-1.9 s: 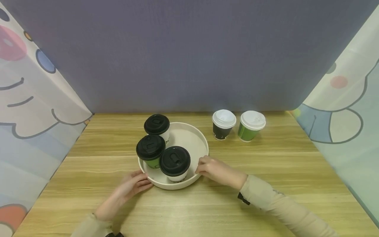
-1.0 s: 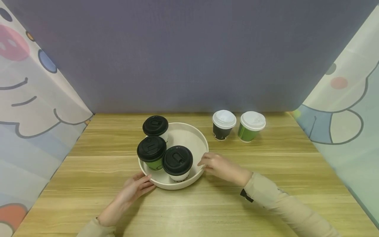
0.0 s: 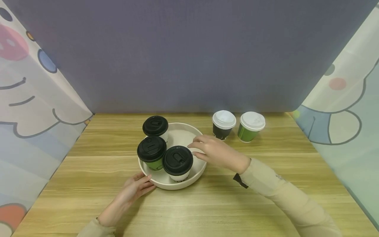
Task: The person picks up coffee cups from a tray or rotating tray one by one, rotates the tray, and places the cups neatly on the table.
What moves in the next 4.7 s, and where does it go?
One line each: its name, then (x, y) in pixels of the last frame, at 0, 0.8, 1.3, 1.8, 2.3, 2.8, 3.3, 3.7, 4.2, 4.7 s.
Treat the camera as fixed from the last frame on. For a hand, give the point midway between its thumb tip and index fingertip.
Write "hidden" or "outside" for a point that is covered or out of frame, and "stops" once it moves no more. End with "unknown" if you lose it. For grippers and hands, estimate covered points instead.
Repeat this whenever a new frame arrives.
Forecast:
white lettered cup with black lid: (178, 164) (178, 164) (177, 165) (177, 164) (177, 163) (180, 158) (190, 146) (203, 141) (218, 137) (236, 138)
right hand: (190, 153) (169, 162) (166, 170) (167, 170) (166, 169) (170, 163) (182, 148) (196, 141) (215, 135) (234, 135)

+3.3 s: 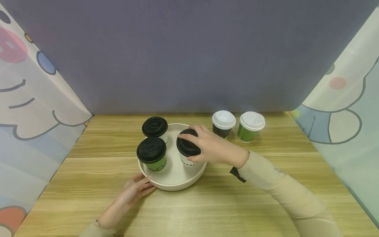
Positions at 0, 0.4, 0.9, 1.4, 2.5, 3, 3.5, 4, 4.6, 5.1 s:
white lettered cup with black lid: (190, 147) (202, 142) (218, 138) (236, 139) (257, 145) (260, 146) stops
right hand: (182, 149) (196, 142) (214, 135) (234, 135) (258, 141) (261, 142) (261, 143) (260, 143) (260, 143) (257, 141)

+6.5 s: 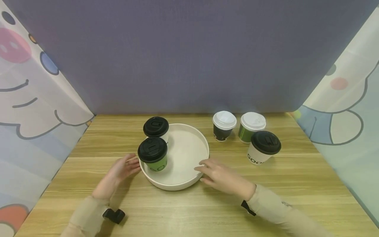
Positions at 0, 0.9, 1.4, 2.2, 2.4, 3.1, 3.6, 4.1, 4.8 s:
green cup with black lid: (153, 154) (153, 154) (153, 154) (156, 157) (157, 157) (162, 162) (164, 163) stops
white cup with black lid: (157, 131) (157, 131) (157, 131) (154, 134) (153, 135) (149, 141) (149, 145) stops
left hand: (131, 158) (137, 151) (138, 151) (136, 156) (136, 158) (138, 167) (139, 171) (139, 170) (141, 164)
right hand: (197, 178) (176, 189) (178, 189) (186, 186) (189, 184) (199, 177) (202, 174) (198, 177) (181, 188)

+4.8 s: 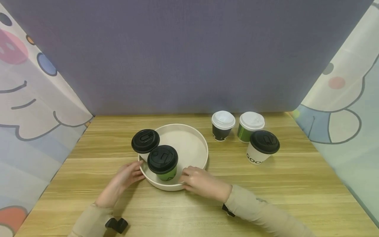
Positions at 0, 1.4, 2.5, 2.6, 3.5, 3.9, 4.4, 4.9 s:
green cup with black lid: (163, 163) (170, 164) (177, 163) stops
white cup with black lid: (147, 145) (147, 152) (148, 157) stops
left hand: (139, 165) (143, 173) (149, 178) stops
right hand: (179, 189) (190, 184) (198, 177) (198, 177) (194, 159) (187, 153) (174, 155) (165, 162)

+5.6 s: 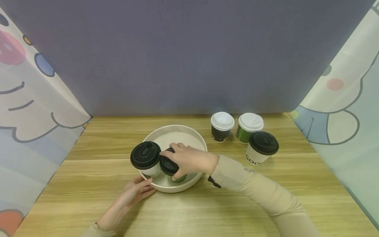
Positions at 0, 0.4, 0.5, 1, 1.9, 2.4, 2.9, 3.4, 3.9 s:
green cup with black lid: (175, 165) (175, 165) (175, 165) (179, 157) (202, 141) (214, 140) (222, 144) (225, 147) (226, 149)
right hand: (164, 170) (164, 170) (165, 170) (169, 160) (195, 141) (208, 138) (217, 140) (219, 144) (221, 146)

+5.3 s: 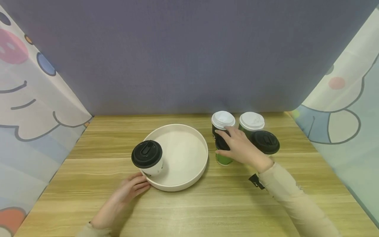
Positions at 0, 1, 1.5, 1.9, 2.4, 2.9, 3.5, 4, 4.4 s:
white cup with black lid: (149, 158) (149, 158) (149, 158) (149, 158) (149, 159) (152, 162) (156, 165) (159, 166) (161, 167)
left hand: (140, 178) (129, 156) (132, 149) unknown
right hand: (216, 143) (186, 181) (178, 190) (176, 190) (178, 188) (186, 186) (193, 182) (198, 177) (200, 176)

